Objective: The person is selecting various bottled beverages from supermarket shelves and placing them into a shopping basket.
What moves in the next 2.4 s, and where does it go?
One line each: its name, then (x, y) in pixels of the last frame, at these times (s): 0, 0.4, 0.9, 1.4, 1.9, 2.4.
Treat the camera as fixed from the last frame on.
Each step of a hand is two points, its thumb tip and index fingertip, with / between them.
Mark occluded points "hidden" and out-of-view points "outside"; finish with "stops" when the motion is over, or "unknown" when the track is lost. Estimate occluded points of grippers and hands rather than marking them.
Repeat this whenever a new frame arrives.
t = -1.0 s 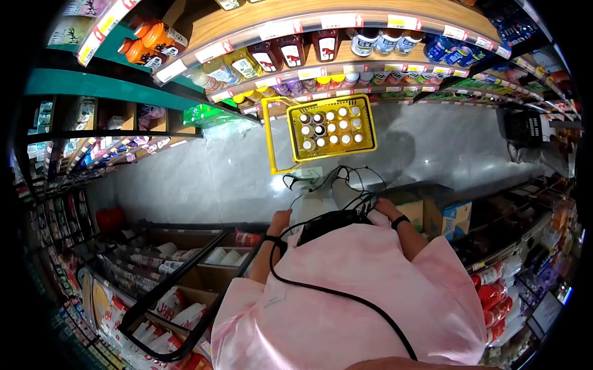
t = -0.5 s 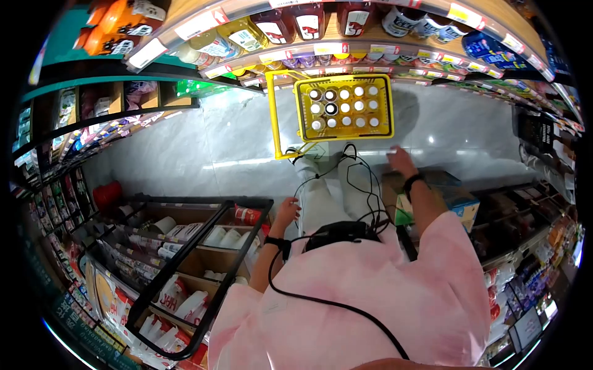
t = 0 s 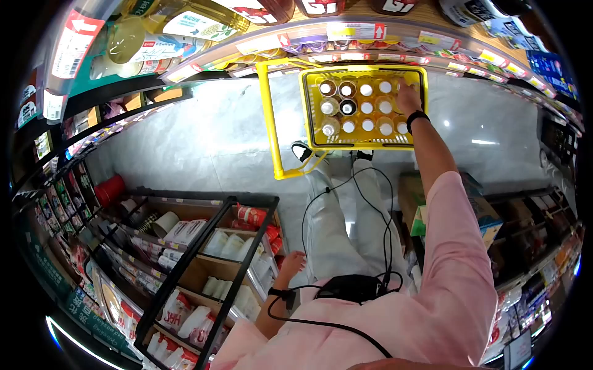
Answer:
clear drink bottle with white cap and white-blue label: (399, 88) (421, 109) hidden hidden hidden hidden
left hand: (301, 253)/(304, 252) (294, 246)/(297, 244) outside unknown
right hand: (400, 91)/(400, 77) (430, 114)/(436, 93) unknown

